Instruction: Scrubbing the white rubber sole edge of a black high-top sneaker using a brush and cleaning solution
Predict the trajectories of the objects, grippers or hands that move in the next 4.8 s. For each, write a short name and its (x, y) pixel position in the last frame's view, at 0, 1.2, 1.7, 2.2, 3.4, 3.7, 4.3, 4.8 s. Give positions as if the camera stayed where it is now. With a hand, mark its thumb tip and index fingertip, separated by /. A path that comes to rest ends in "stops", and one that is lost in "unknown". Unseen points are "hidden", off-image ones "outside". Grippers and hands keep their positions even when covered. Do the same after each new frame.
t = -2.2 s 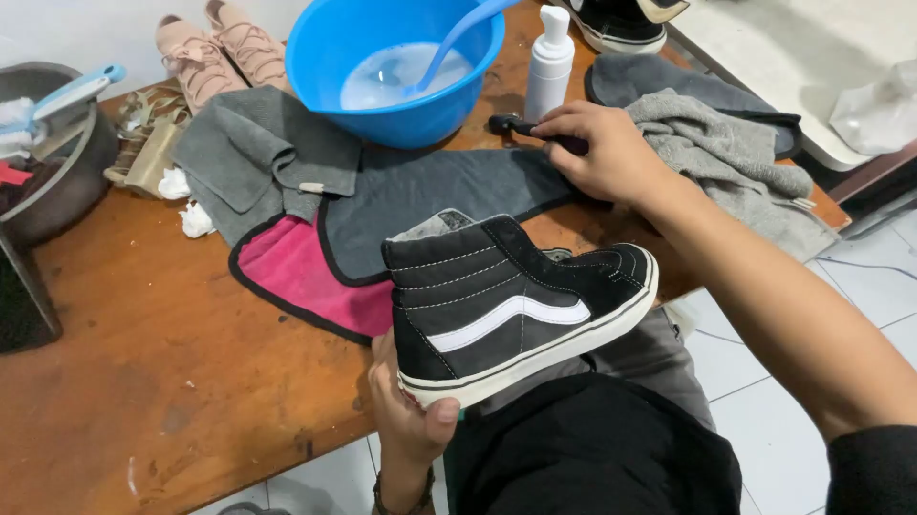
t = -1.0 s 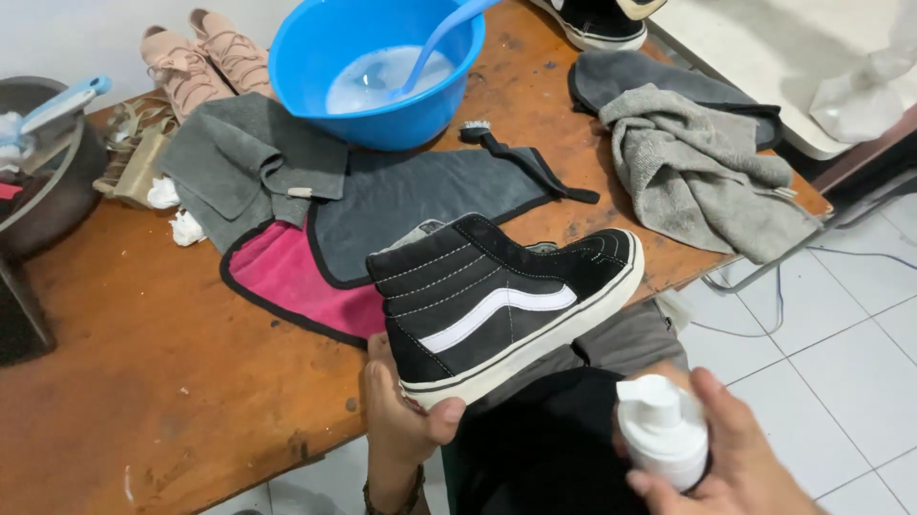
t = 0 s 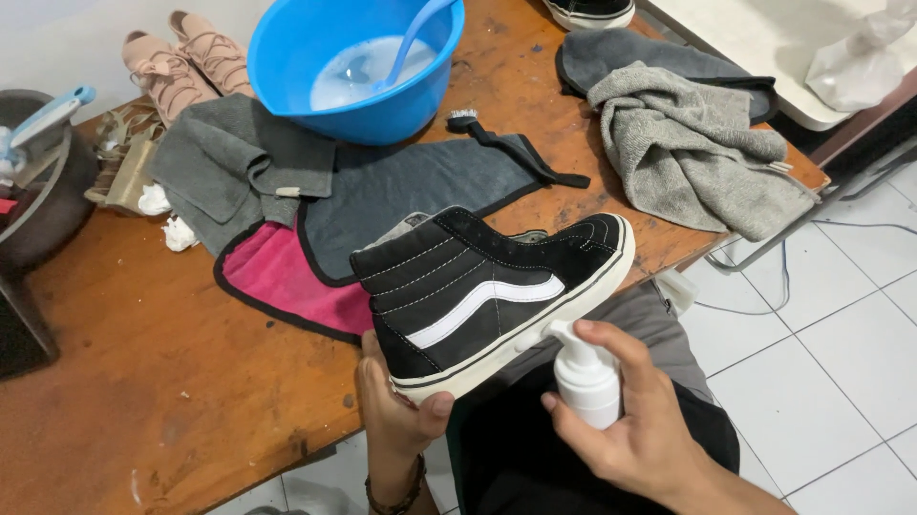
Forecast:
black high-top sneaker: (484, 298) (464, 307) (483, 304) (469, 274) (495, 295) (488, 285) (490, 290) (497, 298)
black-handled scrub brush: (519, 154) (519, 154) (510, 148) (786, 130) (631, 391) (627, 390) (664, 380) (654, 401)
white foam pump bottle: (586, 378) (517, 55) stops
left hand: (446, 400)/(379, 337) (429, 399)/(373, 328) (444, 402)/(396, 329) (412, 365)/(396, 344) (466, 414)/(458, 329) (467, 393)/(441, 310) (470, 390)/(436, 311) (478, 397)/(451, 352)
right hand: (554, 401)/(589, 327) (502, 70)/outside (495, 166)/(504, 148) (855, 176)/(770, 107) (578, 386)/(595, 366) (571, 379)/(590, 365) (605, 348)/(625, 339) (600, 354)/(618, 349)

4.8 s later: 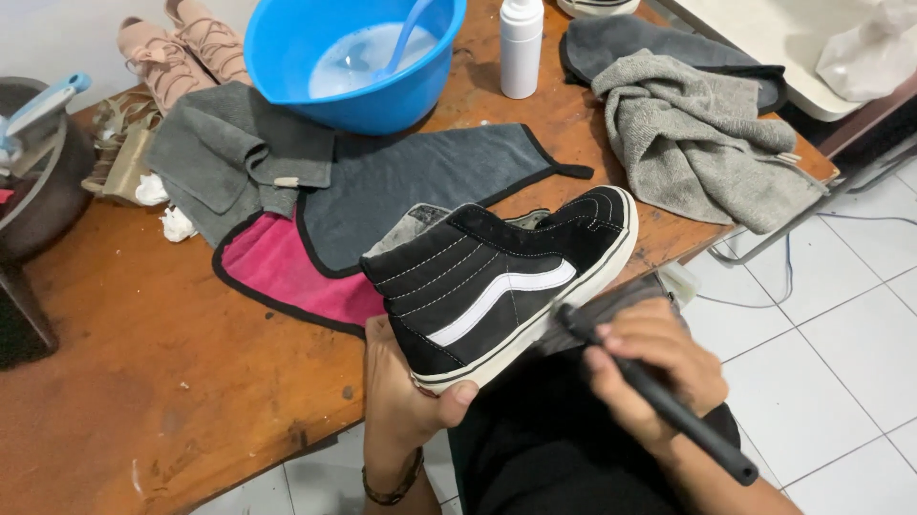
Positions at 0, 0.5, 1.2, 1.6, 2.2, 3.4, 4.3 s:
black-handled scrub brush: (653, 391) (665, 368) (649, 379) (695, 351) (683, 356) (679, 365) (704, 332)
left hand: (475, 386)/(448, 341) (474, 386)/(450, 330) (469, 383)/(449, 326) (472, 388)/(448, 346) (482, 392)/(451, 319) stops
right hand: (599, 343)/(617, 338) (609, 335)/(627, 334) (599, 341)/(615, 342) (636, 310)/(652, 312) (614, 326)/(635, 325) (631, 317)/(651, 325) (646, 290)/(662, 296)

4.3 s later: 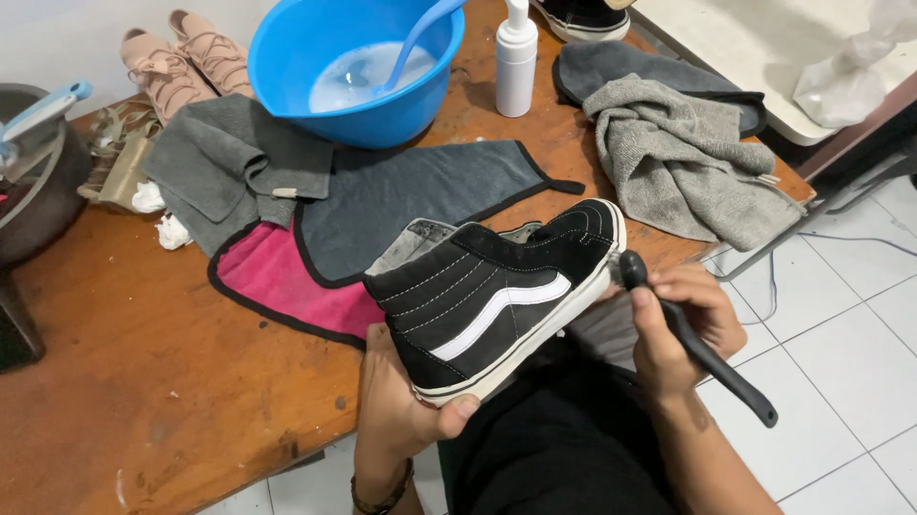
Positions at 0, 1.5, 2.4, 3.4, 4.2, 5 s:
black high-top sneaker: (491, 300) (489, 301) (492, 293) (481, 290) (470, 286) (460, 291)
black-handled scrub brush: (692, 340) (635, 390) (611, 401) (654, 368) (651, 360) (634, 372)
left hand: (476, 398)/(450, 328) (471, 402)/(451, 334) (476, 403)/(450, 321) (463, 390)/(420, 315) (459, 380)/(414, 334) (454, 384)/(408, 322)
right hand: (636, 299)/(652, 305) (594, 341)/(612, 343) (573, 353)/(591, 354) (592, 329)/(607, 312) (590, 326)/(603, 304) (580, 333)/(591, 322)

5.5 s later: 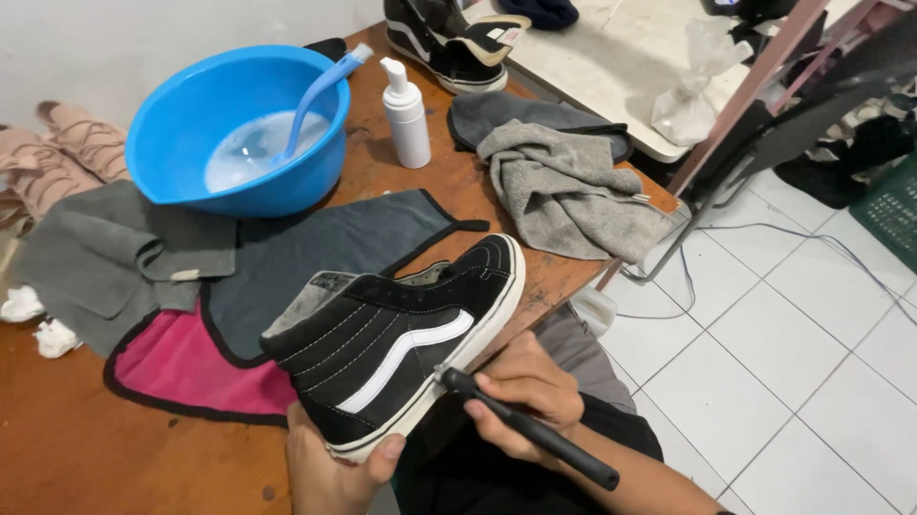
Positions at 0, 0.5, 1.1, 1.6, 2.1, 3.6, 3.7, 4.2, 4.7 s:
black-handled scrub brush: (527, 425) (558, 397) (540, 415) (591, 355) (616, 345) (558, 411) (570, 392) (553, 402) (560, 385)
left hand: (397, 442)/(354, 401) (409, 439)/(369, 439) (411, 435)/(382, 398) (413, 442)/(369, 394) (415, 441)/(378, 397) (420, 444)/(377, 389) (419, 444)/(370, 384) (423, 434)/(382, 383) (426, 435)/(382, 378)
right hand: (475, 396)/(481, 382) (505, 366)/(512, 356) (497, 375)/(505, 362) (535, 328)/(539, 310) (547, 312)/(551, 297) (517, 364)/(523, 346) (521, 358)/(525, 339) (512, 363)/(520, 345) (510, 362)/(518, 353)

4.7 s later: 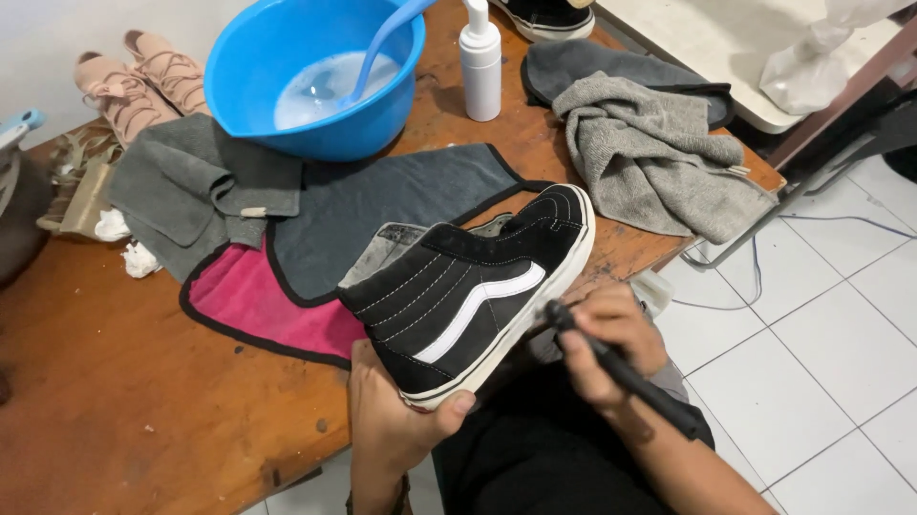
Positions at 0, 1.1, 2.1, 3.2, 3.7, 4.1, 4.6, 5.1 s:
black high-top sneaker: (467, 296) (461, 303) (469, 296) (491, 296) (478, 304) (471, 298) (466, 308) (468, 292)
black-handled scrub brush: (620, 369) (600, 393) (600, 396) (665, 385) (586, 445) (611, 410) (659, 381) (607, 415)
left hand: (473, 399)/(431, 337) (456, 403)/(429, 349) (470, 396)/(426, 335) (453, 402)/(426, 344) (454, 416)/(394, 355) (459, 407)/(391, 356) (449, 424)/(391, 356) (448, 402)/(395, 359)
right hand: (567, 338)/(576, 330) (549, 359)/(560, 350) (559, 349)/(569, 343) (608, 345)/(618, 333) (533, 403)/(543, 392) (567, 362)/(574, 358) (601, 338)/(610, 336) (564, 360)/(572, 358)

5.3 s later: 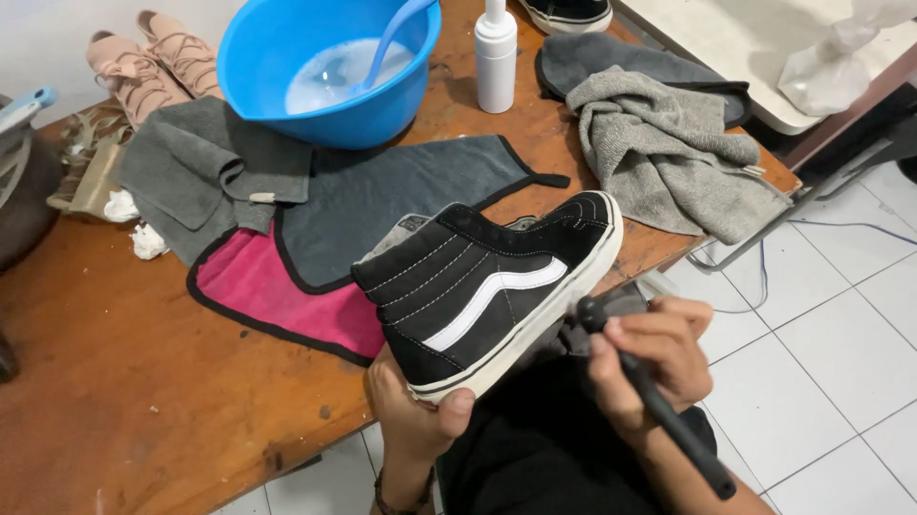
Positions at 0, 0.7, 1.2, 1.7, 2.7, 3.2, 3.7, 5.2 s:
black-handled scrub brush: (653, 398) (652, 397) (660, 384) (635, 396) (676, 360) (634, 400) (625, 395) (625, 376)
left hand: (463, 393)/(408, 347) (460, 399)/(408, 343) (471, 398)/(420, 342) (472, 393)/(435, 351) (473, 394)/(440, 345) (472, 391)/(434, 342) (472, 389)/(432, 349) (476, 388)/(429, 335)
right hand: (597, 335)/(606, 338) (605, 329)/(613, 333) (622, 317)/(627, 326) (615, 323)/(622, 331) (638, 296)/(647, 253) (608, 327)/(619, 284) (609, 320)/(621, 280) (603, 320)/(610, 276)

